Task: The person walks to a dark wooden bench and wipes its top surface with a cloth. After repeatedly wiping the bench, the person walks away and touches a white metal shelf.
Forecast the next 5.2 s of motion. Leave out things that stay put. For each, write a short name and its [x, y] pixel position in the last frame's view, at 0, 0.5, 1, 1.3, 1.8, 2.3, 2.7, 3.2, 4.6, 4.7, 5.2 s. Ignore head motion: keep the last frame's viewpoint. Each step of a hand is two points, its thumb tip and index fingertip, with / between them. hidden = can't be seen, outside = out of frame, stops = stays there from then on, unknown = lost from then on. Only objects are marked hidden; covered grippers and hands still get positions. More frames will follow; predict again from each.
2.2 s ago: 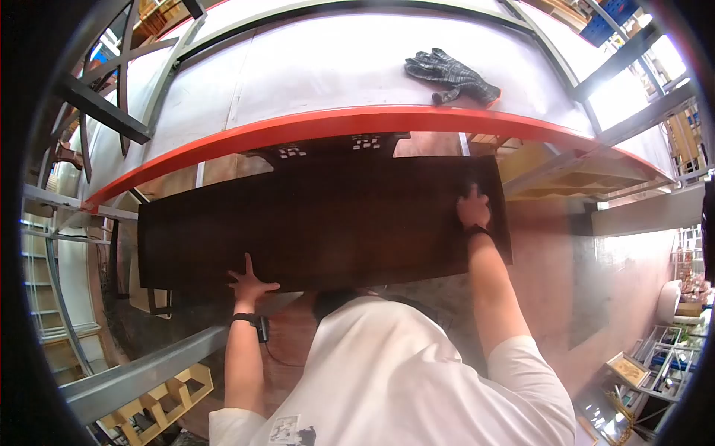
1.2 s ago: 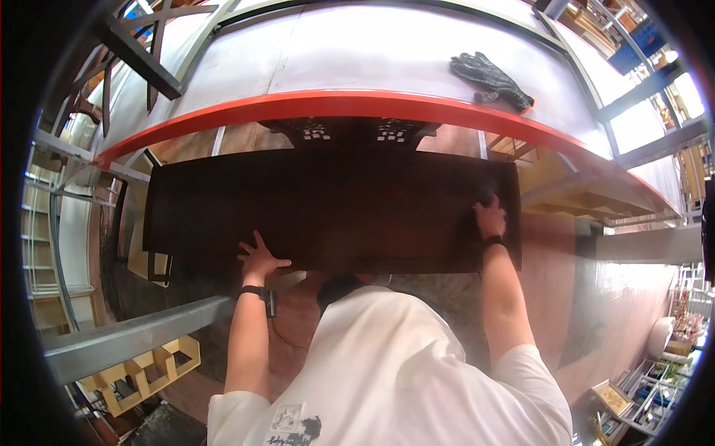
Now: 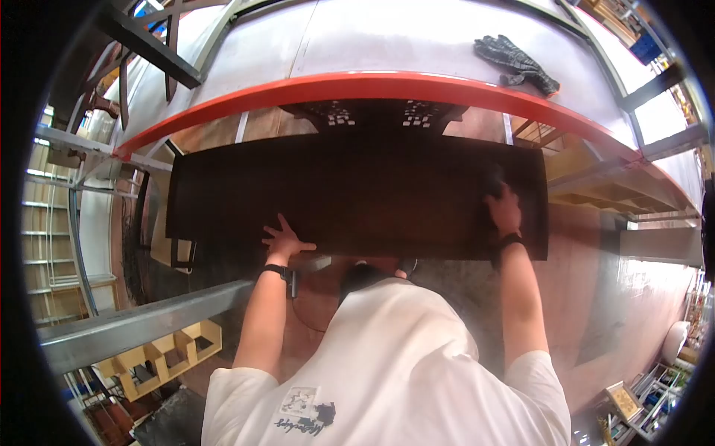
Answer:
dark wiping cloth: [495, 182] [461, 207] [328, 243] [455, 213] [471, 239] [439, 236] [493, 210] [354, 241] [341, 237] [373, 214] [526, 212]
right hand: [488, 197]/[502, 181] [452, 216]/[467, 198] [336, 258]/[332, 234] [445, 226]/[461, 208] [458, 246]/[472, 227] [432, 250]/[439, 224] [487, 215]/[503, 197] [357, 258]/[347, 236] [348, 254]/[335, 233] [370, 226]/[366, 204] [516, 222]/[534, 211]

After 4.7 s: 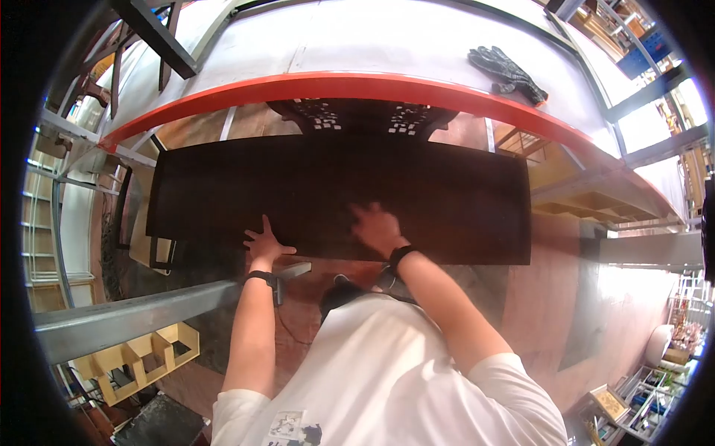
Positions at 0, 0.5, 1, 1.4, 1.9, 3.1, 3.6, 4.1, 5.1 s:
dark wiping cloth: [360, 216] [510, 218] [374, 195] [325, 197] [503, 179] [446, 188] [493, 206] [335, 240] [423, 226]
right hand: [356, 228]/[353, 206] [500, 227]/[517, 216] [368, 208]/[368, 185] [324, 210]/[317, 188] [490, 188]/[505, 177] [440, 201]/[452, 181] [483, 214]/[500, 202] [339, 253]/[326, 231] [413, 244]/[423, 223]

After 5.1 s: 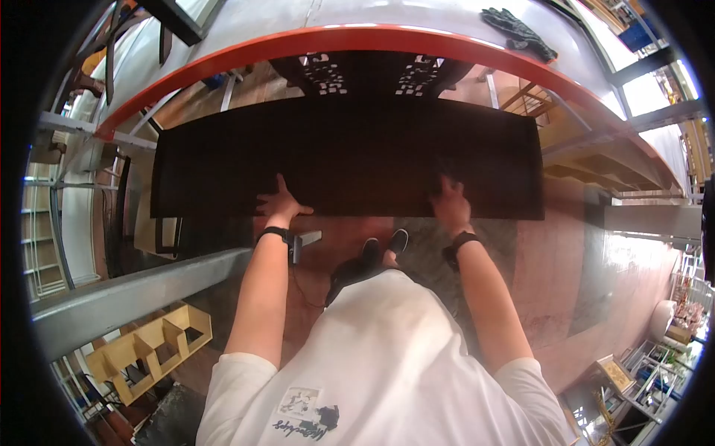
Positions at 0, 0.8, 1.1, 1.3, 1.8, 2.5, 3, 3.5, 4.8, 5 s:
dark wiping cloth: [442, 178] [445, 194] [500, 195] [461, 201] [508, 183] [498, 154] [345, 168] [390, 113] [313, 152] [288, 171]
right hand: [433, 197]/[442, 175] [445, 209]/[451, 184] [494, 211]/[507, 193] [456, 215]/[459, 191] [507, 199]/[514, 178] [491, 167]/[506, 152] [342, 179]/[333, 158] [380, 121]/[383, 103] [317, 166]/[305, 149] [295, 178]/[282, 165]

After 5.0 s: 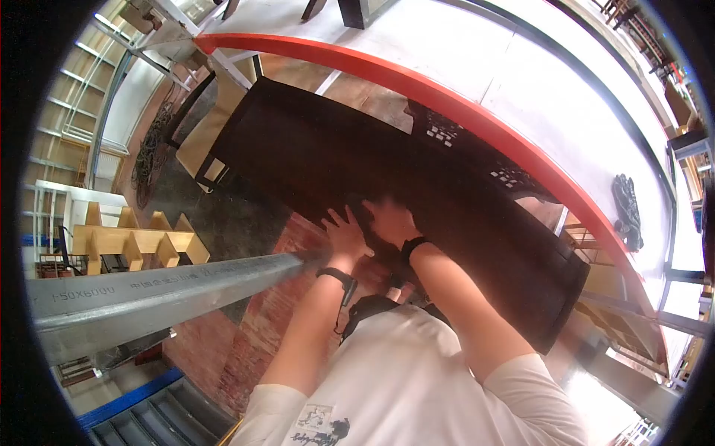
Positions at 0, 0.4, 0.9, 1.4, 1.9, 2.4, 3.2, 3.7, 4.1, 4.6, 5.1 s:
dark wiping cloth: [372, 210] [507, 202] [556, 317] [488, 245] [530, 237] [587, 267] [551, 318] [459, 246] [533, 261] [557, 337] [510, 272]
right hand: [376, 222]/[369, 200] [497, 199]/[509, 186] [548, 320]/[564, 320] [478, 258]/[482, 236] [525, 250]/[537, 232] [580, 270]/[595, 266] [546, 316]/[560, 325] [450, 258]/[461, 236] [523, 269]/[538, 259] [549, 338]/[560, 345] [497, 284]/[512, 268]

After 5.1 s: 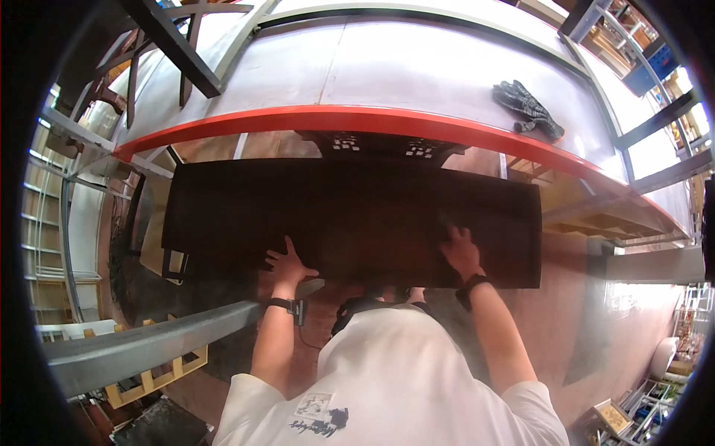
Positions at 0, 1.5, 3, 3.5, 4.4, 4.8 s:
dark wiping cloth: [448, 229] [367, 249] [342, 240] [444, 182] [378, 189] [440, 199]
right hand: [441, 246]/[449, 224] [367, 264]/[356, 244] [349, 250]/[339, 228] [439, 190]/[445, 172] [381, 201]/[369, 185] [434, 209]/[436, 188]

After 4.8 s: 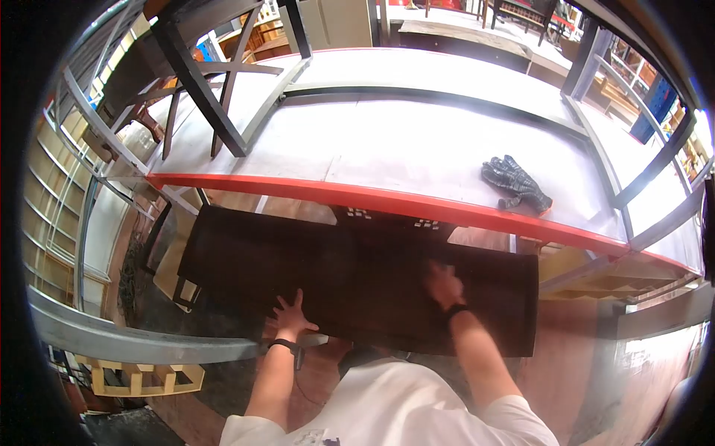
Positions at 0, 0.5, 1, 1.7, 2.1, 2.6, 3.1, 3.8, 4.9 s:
dark wiping cloth: [433, 271] [513, 295] [375, 295] [512, 300] [483, 294] [350, 315] [473, 326] [407, 316] [387, 331]
right hand: [427, 280]/[431, 260] [506, 300]/[519, 286] [373, 304]/[371, 284] [504, 308]/[518, 294] [473, 302]/[487, 283] [349, 330]/[340, 312] [463, 339]/[483, 324] [400, 329]/[401, 307] [383, 346]/[377, 326]

